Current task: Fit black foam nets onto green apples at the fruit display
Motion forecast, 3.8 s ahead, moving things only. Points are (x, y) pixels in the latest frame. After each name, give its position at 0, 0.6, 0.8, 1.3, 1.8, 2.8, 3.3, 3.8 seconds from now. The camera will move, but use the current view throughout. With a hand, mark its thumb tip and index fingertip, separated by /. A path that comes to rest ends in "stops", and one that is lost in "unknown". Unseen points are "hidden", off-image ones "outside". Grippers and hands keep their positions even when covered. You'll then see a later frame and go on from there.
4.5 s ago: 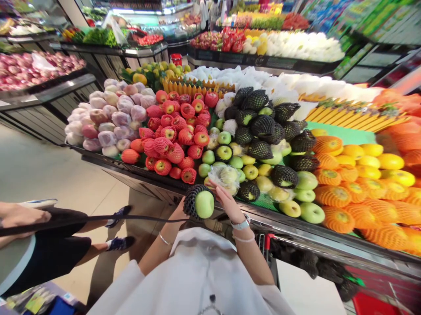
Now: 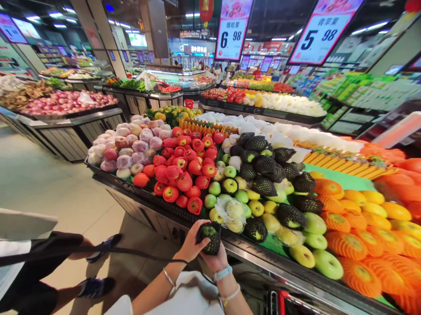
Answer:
green apple: (209, 237) (217, 238) (216, 238) (215, 239) (212, 230) (194, 227) (203, 228) (210, 233)
black foam net: (209, 238) (217, 239) (216, 239) (215, 239) (212, 230) (194, 227) (203, 228) (210, 233)
left hand: (209, 238)/(209, 223) (126, 207)/(131, 215) (147, 205)/(147, 213) (162, 215)/(163, 209) (192, 217)/(197, 203) unknown
right hand: (208, 232)/(207, 231) (217, 234)/(218, 229) (218, 235)/(219, 230) (216, 235)/(217, 230) (217, 224)/(214, 222) (197, 237)/(197, 216) (215, 225)/(208, 218) (218, 224)/(211, 225)

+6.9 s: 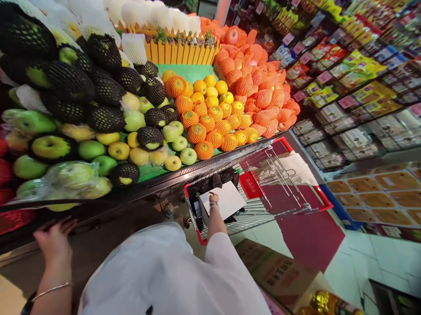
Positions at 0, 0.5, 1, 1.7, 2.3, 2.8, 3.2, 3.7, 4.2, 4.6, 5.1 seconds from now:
black foam net: hidden hidden hidden outside outside (1, 262) outside (9, 264) outside outside outside
left hand: (65, 222)/(53, 221) (83, 228)/(85, 228) (36, 239)/(37, 233) outside (16, 273)/outside outside outside outside outside outside outside

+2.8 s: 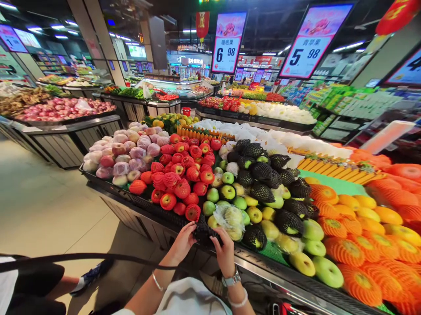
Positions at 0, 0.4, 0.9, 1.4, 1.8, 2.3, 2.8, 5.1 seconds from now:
black foam net: (203, 233) (204, 233) (208, 238) (198, 232) (211, 231) (210, 228) (211, 232) (213, 220)
green apple: (312, 230) (312, 230) (312, 230) (312, 230) (312, 230) (312, 230) (312, 230) (263, 228)
left hand: (195, 224)/(197, 224) (196, 237)/(196, 225) (192, 230)/(195, 231) (186, 220)/(188, 217) (205, 240)/(201, 216) (204, 229)/(200, 229) (199, 233)/(200, 234) (206, 229)/(200, 214)
right hand: (212, 236)/(211, 232) (213, 241)/(215, 229) (222, 254)/(225, 233) (223, 238)/(227, 226) (221, 238)/(215, 221) (220, 229)/(226, 226) (212, 242)/(209, 241) (273, 233)/(272, 219)

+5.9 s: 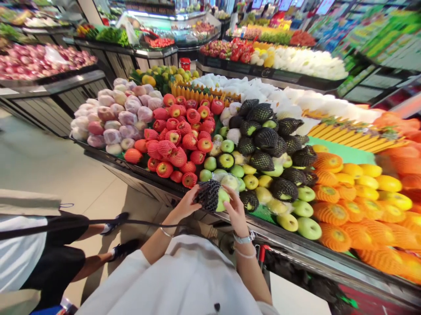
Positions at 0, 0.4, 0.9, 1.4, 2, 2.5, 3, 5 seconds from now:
black foam net: (208, 195) (200, 199) (209, 199) (207, 202) (209, 206) (206, 205) (206, 199) (219, 206)
green apple: (222, 199) (214, 203) (222, 203) (220, 206) (221, 212) (216, 207) (211, 198) (223, 209)
left hand: (203, 204)/(202, 185) (187, 202)/(189, 183) (207, 208)/(209, 188) (209, 217)/(209, 185) (215, 223)/(210, 186) (207, 215)/(200, 184) (205, 197)/(198, 184) (220, 203)/(220, 193)
right hand: (223, 200)/(223, 186) (220, 200)/(215, 188) (228, 197)/(220, 190) (226, 201)/(222, 192) (227, 203)/(224, 191) (222, 202)/(221, 199) (205, 218)/(211, 195) unknown

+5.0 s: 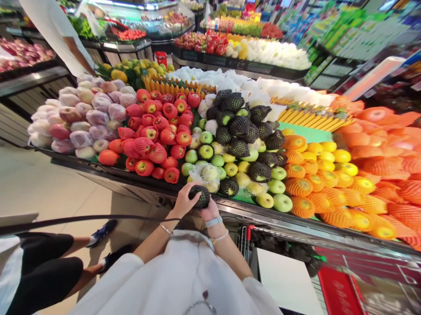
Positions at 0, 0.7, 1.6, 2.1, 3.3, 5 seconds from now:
black foam net: (199, 197) (197, 193) (202, 197) (203, 195) (260, 153) (254, 153)
green apple: (199, 197) (197, 193) (202, 197) (203, 195) (260, 153) (254, 153)
left hand: (200, 194)/(199, 184) (184, 185)/(191, 181) (201, 197)/(200, 193) (194, 189)/(201, 188) (188, 184)/(189, 182) (193, 187)/(193, 185)

